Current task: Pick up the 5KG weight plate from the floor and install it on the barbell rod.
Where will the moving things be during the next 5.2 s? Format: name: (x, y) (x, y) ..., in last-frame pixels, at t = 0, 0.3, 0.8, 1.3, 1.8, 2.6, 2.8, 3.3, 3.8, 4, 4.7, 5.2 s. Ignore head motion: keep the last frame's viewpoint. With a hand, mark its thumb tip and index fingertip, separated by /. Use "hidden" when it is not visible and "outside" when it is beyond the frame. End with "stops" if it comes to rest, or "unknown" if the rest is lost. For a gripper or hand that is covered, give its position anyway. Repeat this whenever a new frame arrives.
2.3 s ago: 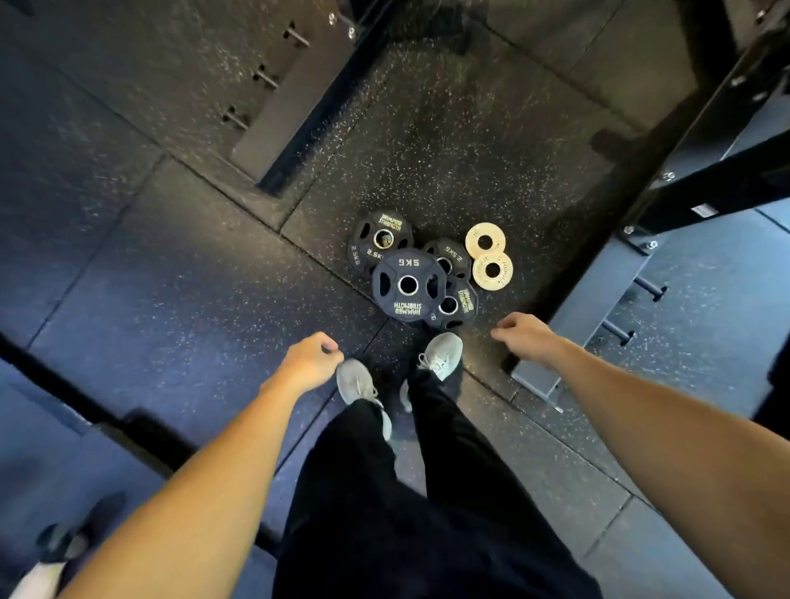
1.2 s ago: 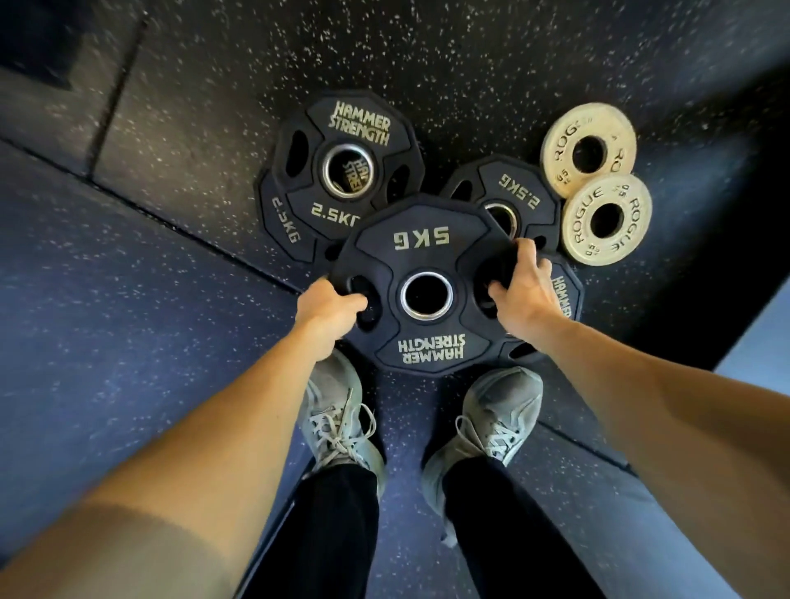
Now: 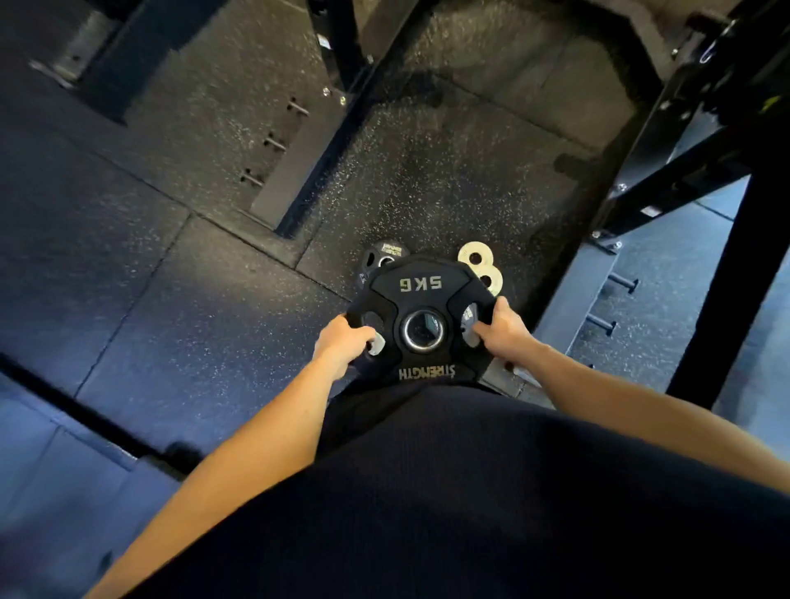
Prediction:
black 5KG Hammer Strength weight plate: (423, 329) (442, 346) (491, 471) outside outside outside outside outside outside outside outside outside
left hand: (376, 335)/(364, 331) (386, 351)/(374, 347) (445, 456)/(426, 435) (657, 588)/(636, 558) outside outside outside outside outside outside outside outside
right hand: (474, 322)/(489, 314) (493, 337)/(508, 325) (548, 493)/(565, 481) outside outside outside outside outside outside outside outside outside

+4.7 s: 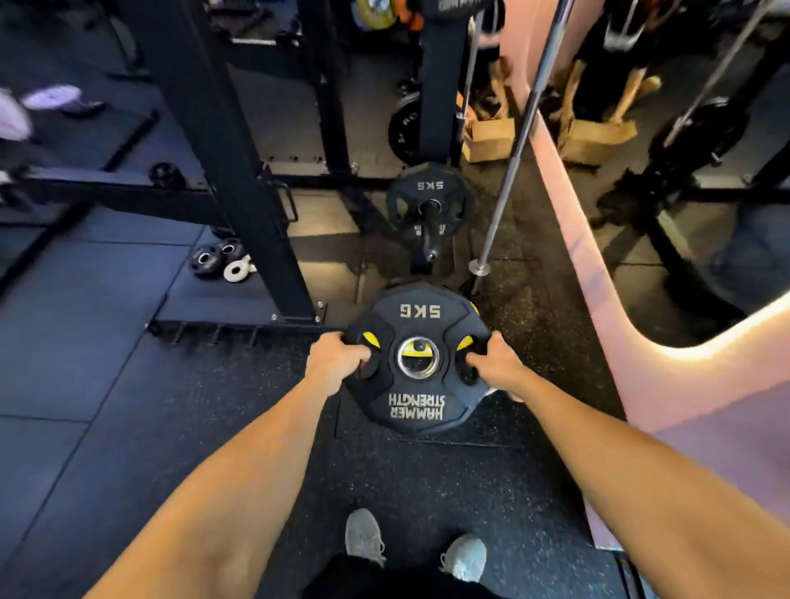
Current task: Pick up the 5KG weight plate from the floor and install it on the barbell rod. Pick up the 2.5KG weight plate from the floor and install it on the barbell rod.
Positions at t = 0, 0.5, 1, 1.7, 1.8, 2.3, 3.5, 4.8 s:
black 5KG Hammer Strength weight plate: (417, 357) (430, 236) (432, 234) (431, 238) (433, 235) (433, 221) (433, 192) (429, 220)
left hand: (368, 356)/(362, 350) (370, 230)/(366, 227) (388, 237)/(384, 238) (392, 269)/(383, 259) (393, 266)/(384, 255) (396, 241)/(391, 239) (401, 211)/(395, 204) (384, 477)/(379, 484)
right hand: (465, 355)/(479, 348) (477, 229)/(495, 222) (474, 237)/(487, 230) (465, 266)/(472, 261) (466, 264)/(476, 258) (466, 245)/(472, 238) (458, 219)/(468, 212) (465, 453)/(480, 457)

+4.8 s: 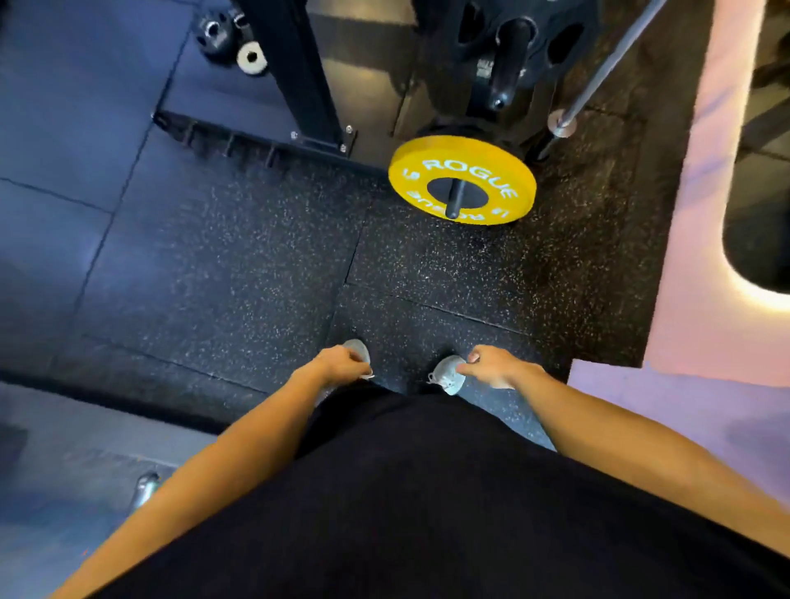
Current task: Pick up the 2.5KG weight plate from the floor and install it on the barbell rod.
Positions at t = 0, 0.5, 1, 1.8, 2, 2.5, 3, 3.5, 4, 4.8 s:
left hand: (368, 369)/(364, 370) (255, 363)/(253, 376) (57, 299)/(68, 312) outside outside outside outside outside outside outside
right hand: (459, 369)/(474, 374) (320, 296)/(340, 287) (113, 236)/(138, 235) outside outside outside outside outside outside outside

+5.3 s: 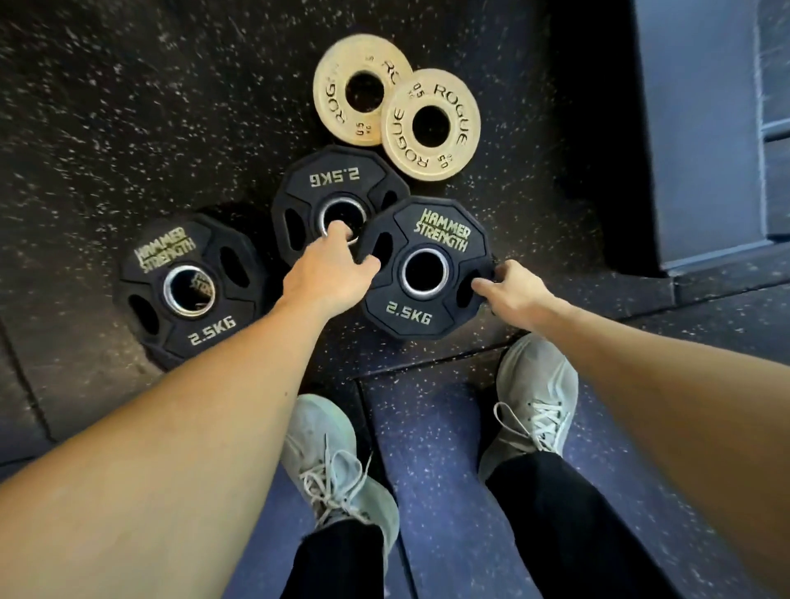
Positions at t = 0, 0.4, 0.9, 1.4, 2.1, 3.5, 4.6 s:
black 2.5KG Hammer Strength weight plate: (425, 270) (423, 279) (445, 558) hidden hidden hidden hidden
left hand: (374, 252)/(350, 234) (368, 268)/(349, 235) (292, 552)/(253, 470) unknown
right hand: (472, 281)/(490, 281) (474, 284)/(489, 265) (606, 551)/(649, 511) unknown

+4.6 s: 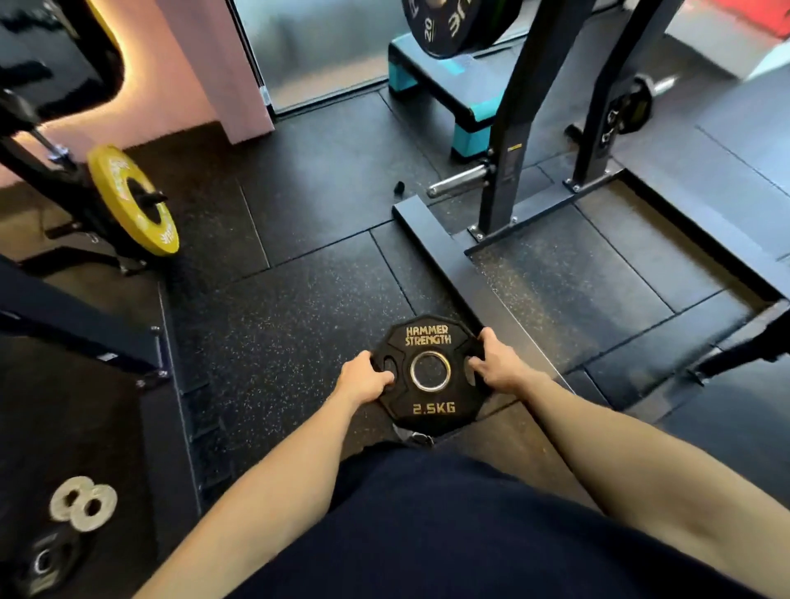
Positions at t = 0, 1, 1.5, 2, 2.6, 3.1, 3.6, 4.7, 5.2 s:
black 2.5KG Hammer Strength weight plate: (430, 372) (347, 106) (285, 50) (227, 34) outside outside outside outside outside
left hand: (388, 369)/(374, 361) (319, 111)/(311, 114) (262, 54)/(256, 58) (208, 43)/(196, 56) (153, 1)/(149, 10) outside outside outside outside
right hand: (468, 354)/(477, 344) (367, 90)/(373, 85) (306, 38)/(312, 36) (236, 13)/(236, 11) outside outside outside outside outside

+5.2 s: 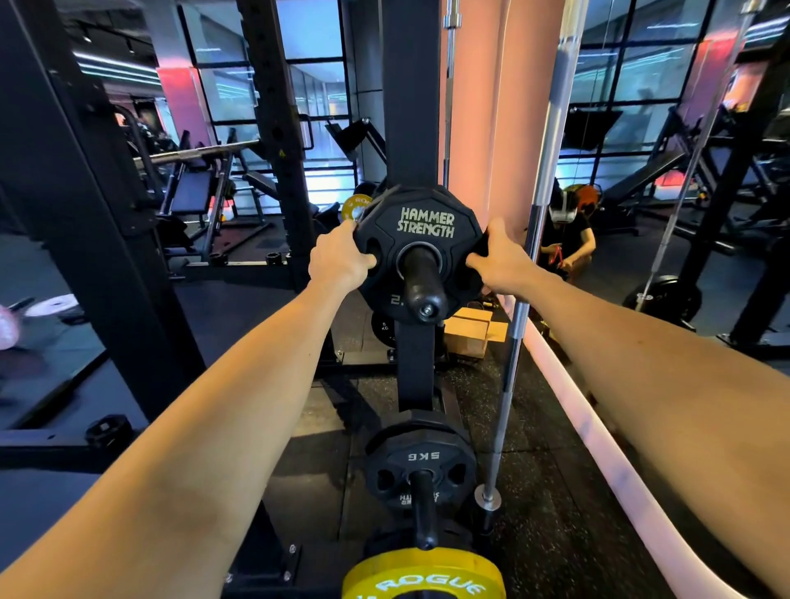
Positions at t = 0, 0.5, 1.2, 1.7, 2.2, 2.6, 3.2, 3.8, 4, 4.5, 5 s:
left hand: (370, 257)/(360, 236) (372, 316)/(346, 302) outside outside outside outside outside outside outside outside outside
right hand: (468, 256)/(483, 239) (475, 323)/(488, 304) outside outside outside outside outside outside outside outside outside

